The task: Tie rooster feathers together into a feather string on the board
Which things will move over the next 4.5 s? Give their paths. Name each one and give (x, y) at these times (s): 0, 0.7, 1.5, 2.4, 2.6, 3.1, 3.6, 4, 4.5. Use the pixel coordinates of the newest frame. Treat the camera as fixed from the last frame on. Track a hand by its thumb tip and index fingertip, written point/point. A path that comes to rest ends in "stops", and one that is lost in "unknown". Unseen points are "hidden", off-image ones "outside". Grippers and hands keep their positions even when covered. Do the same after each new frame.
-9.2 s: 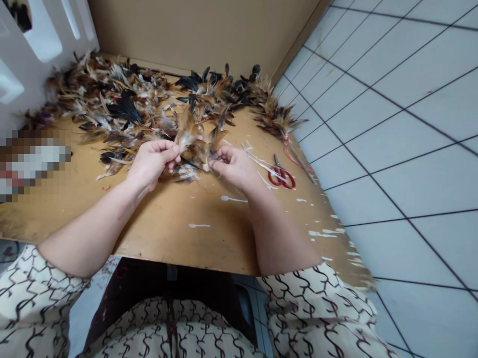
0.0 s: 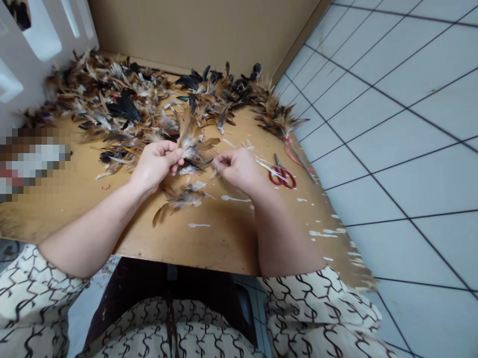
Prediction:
bunch of brown rooster feathers: (190, 138) (191, 139) (192, 140) (194, 141) (197, 142) stops
dark feather with white down: (192, 186) (192, 186) (194, 185) (197, 159) hidden hidden hidden hidden hidden
left hand: (188, 152)/(180, 157) (188, 152)/(181, 158) (186, 153)/(182, 158) (191, 156)/(186, 162) (194, 157)/(186, 164) stops
right hand: (214, 166)/(216, 172) (206, 181)/(203, 187) (212, 196)/(210, 198) (192, 154)/(202, 161) (190, 155)/(200, 160) (191, 156)/(198, 157) (190, 158)/(198, 155) (185, 159)/(192, 159) (182, 161)/(193, 161)

